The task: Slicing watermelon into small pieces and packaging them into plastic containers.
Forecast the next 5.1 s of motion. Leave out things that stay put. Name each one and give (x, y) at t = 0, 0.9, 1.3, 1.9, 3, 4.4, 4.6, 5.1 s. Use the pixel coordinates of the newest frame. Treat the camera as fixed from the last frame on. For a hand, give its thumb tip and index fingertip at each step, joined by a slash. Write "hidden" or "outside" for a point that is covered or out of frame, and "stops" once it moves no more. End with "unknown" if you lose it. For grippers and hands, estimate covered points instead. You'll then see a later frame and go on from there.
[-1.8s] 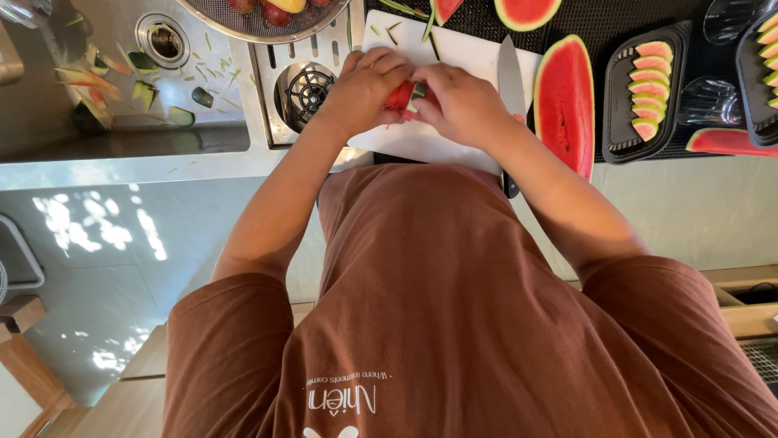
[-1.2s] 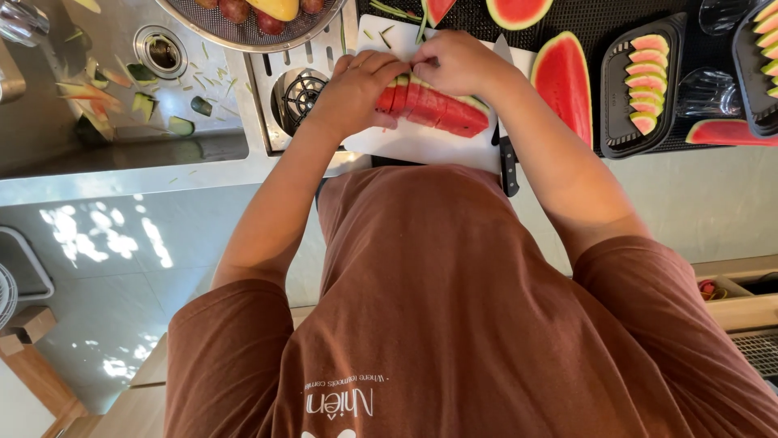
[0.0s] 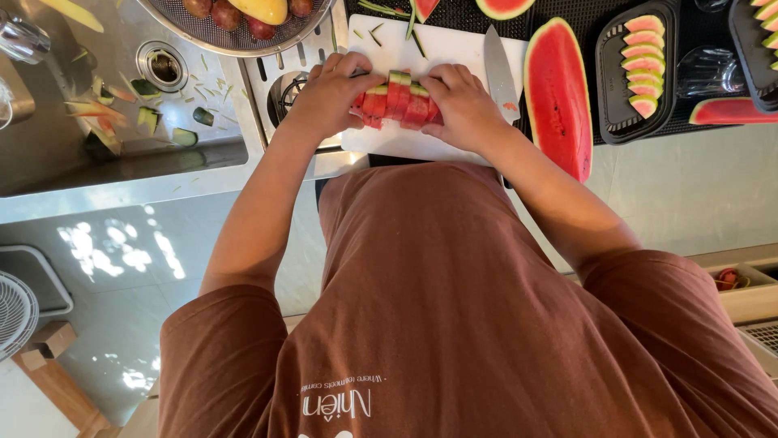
row of watermelon slices: (399, 102) (427, 98) (430, 95) (419, 112) (400, 120) (386, 125) stops
small watermelon end piece: hidden (357, 80) (357, 80) (357, 80) (358, 72) (352, 91) stops
left hand: (358, 129)/(383, 81) (434, 118)/(429, 66) (436, 112)/(431, 73) (430, 131)/(430, 90) (367, 132)/(379, 92) (349, 131)/(354, 78) (346, 139)/(348, 87) (349, 143)/(352, 96)
right hand: (426, 134)/(421, 80) (440, 116)/(438, 72) (447, 112)/(442, 69) (453, 110)/(444, 64) (410, 138)/(434, 108) (424, 139)/(424, 116) (426, 138)/(422, 109) (423, 126)/(427, 111)

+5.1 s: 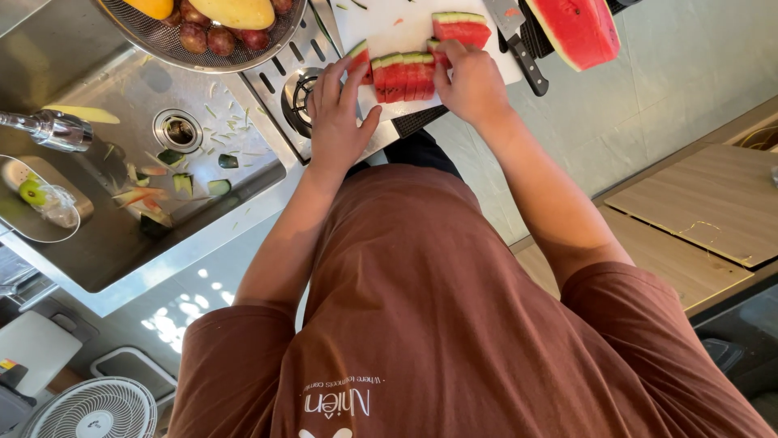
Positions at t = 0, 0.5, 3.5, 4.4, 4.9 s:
black-handled kitchen knife: (506, 21) (506, 21) (449, 35) stops
small watermelon end piece: (360, 61) (345, 49) stops
left hand: (377, 112)/(363, 65) (446, 75)/(425, 36) (411, 8)/(399, 7) (432, 17)/(421, 21) (430, 22)/(419, 24)
right hand: (439, 66)/(437, 49) (449, 75)/(457, 68) (450, 67)/(451, 54) (444, 60)/(450, 49) (445, 62)/(453, 44)

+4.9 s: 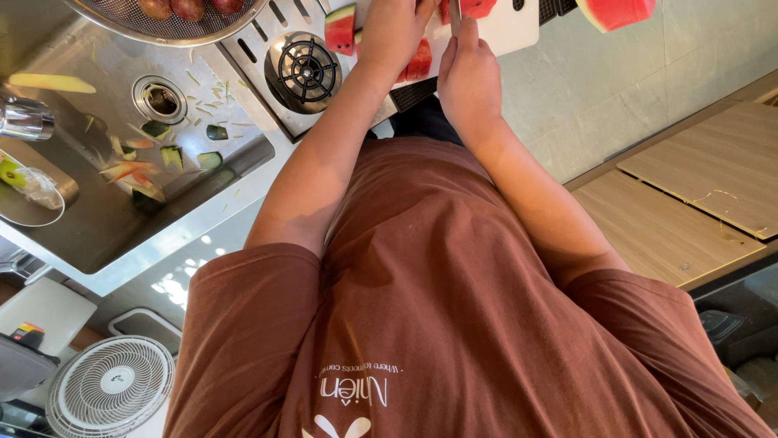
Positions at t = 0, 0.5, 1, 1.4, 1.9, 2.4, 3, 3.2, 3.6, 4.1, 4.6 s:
black-handled kitchen knife: (456, 12) (458, 16) (460, 17) (459, 15) (459, 13) (457, 12) (448, 17) (444, 18) (438, 22) (171, 96) outside
thin watermelon scrap: hidden hidden hidden hidden hidden hidden hidden hidden (406, 9) (194, 115) (162, 147)
left hand: outside outside outside/(441, 2) outside (450, 4)/(447, 3) (448, 5)/outside (451, 11)/(444, 2) (453, 9)/(443, 0) (431, 3)/outside (180, 123)/(170, 115) (291, 94)/(256, 72)
right hand: (454, 42)/(463, 21) (456, 47)/(464, 27) (458, 53)/(471, 30) (457, 54)/(470, 24) (454, 50)/(466, 23) (453, 51)/(461, 39) (440, 36)/(454, 30) (438, 37)/(452, 32) (431, 49)/(444, 30) (271, 139)/(245, 99) (513, 39)/(529, 14)

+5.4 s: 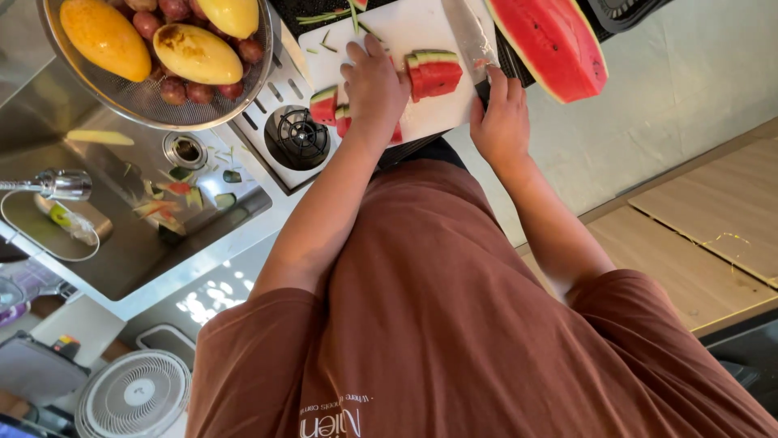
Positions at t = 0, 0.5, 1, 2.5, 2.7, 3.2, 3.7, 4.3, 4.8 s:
black-handled kitchen knife: (478, 51) (472, 59) (454, 62) (463, 60) stops
small watermelon end piece: (323, 106) (323, 106) (323, 106) (325, 90) (316, 87) stops
triangular watermelon slice: (391, 66) (387, 68) (388, 88) (410, 53) stops
left hand: (396, 77)/(365, 42) (396, 78)/(370, 52) (385, 88)/(378, 75) (320, 105)/(314, 67) (323, 110)/(312, 82) (339, 113)/(344, 97) (336, 115)/(347, 112) (376, 147)/(324, 99) (375, 154)/(329, 91)
right hand: (479, 102)/(492, 68) (474, 103)/(481, 69) (453, 101)/(458, 66) (337, 120)/(362, 88) (344, 121)/(358, 92) (353, 117)/(370, 91) (338, 138)/(333, 110) (385, 137)/(396, 93) (398, 151)/(395, 124)

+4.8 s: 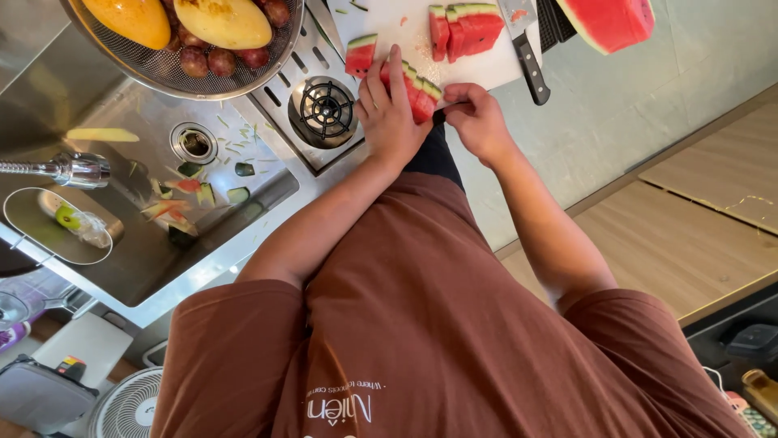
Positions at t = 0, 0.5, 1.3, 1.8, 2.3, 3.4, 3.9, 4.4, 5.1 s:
row of watermelon slices: (411, 91) (407, 94) (391, 1) outside outside outside outside outside outside
left hand: (430, 121)/(392, 49) (422, 123)/(378, 53) (410, 53)/outside outside outside outside outside outside outside
right hand: (451, 118)/(447, 90) (432, 78)/(417, 87) outside outside outside outside outside outside outside

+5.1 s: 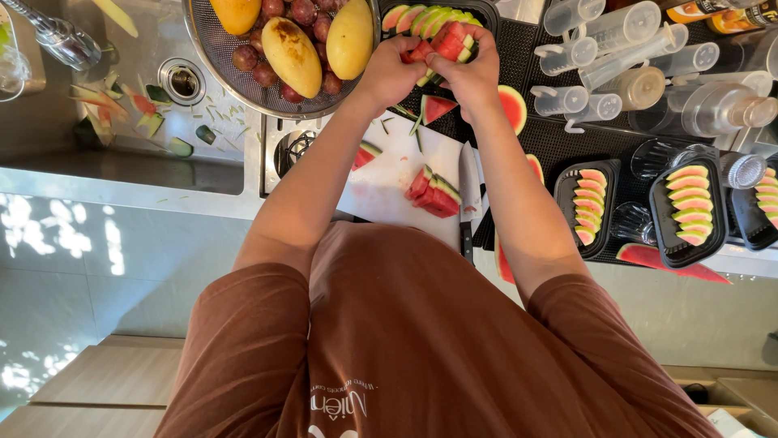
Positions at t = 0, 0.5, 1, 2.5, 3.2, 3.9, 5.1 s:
row of watermelon slices: (440, 51) (440, 52) (433, 57) (432, 52) (438, 50) (453, 50) (474, 31)
left hand: (423, 65)/(418, 39) (412, 64)/(407, 34) (409, 87)/(398, 43) (424, 84)/(401, 42) (444, 82)/(431, 37) (443, 66)/(449, 53) (468, 13)/(461, 5)
right hand: (431, 54)/(458, 28) (431, 59)/(459, 27) (429, 65)/(457, 30) (434, 72)/(454, 26) (442, 62)/(460, 32) (470, 62)/(486, 41) (476, 48)/(500, 21)

